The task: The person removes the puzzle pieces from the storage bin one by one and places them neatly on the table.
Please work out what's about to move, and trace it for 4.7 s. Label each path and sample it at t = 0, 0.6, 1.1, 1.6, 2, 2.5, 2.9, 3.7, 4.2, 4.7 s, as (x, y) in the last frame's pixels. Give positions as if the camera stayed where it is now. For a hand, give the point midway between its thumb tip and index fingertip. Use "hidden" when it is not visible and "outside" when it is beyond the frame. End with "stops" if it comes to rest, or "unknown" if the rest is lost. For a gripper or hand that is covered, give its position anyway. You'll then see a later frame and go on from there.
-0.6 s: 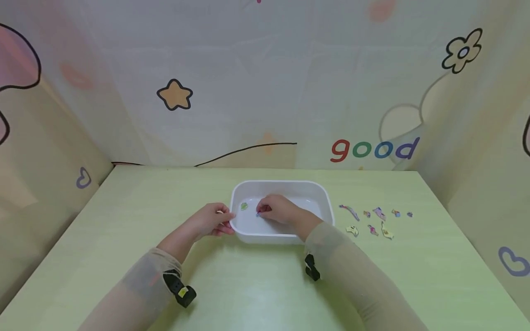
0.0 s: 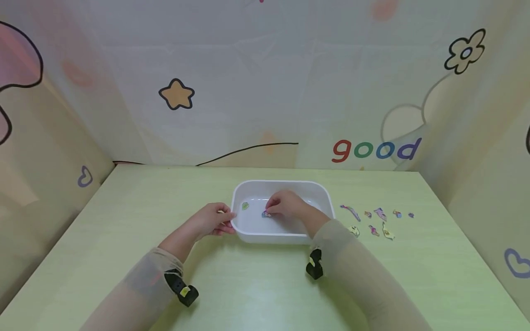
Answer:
purple puzzle piece: (266, 214) (288, 204) (312, 204) (330, 205) (346, 210) (374, 217) (396, 224) (402, 232) stops
right hand: (269, 208) (290, 199) (313, 198) (331, 200) (346, 204) (373, 214) (391, 221) (398, 223) (360, 199) (329, 194)

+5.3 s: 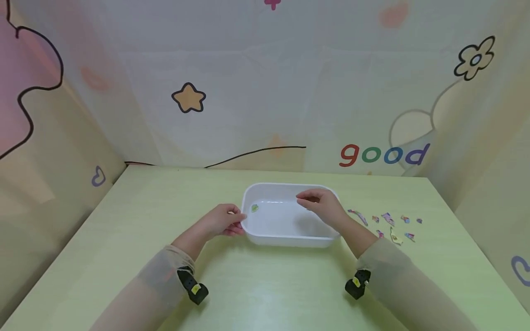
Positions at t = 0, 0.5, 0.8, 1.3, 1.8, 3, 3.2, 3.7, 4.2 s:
green puzzle piece: (254, 208) (254, 208) (254, 208) (254, 208) (259, 213) (289, 205) (304, 201) (324, 205) hidden
right hand: (298, 197) (281, 196) (272, 195) (264, 205) (261, 212) (293, 203) (307, 197) (327, 202) unknown

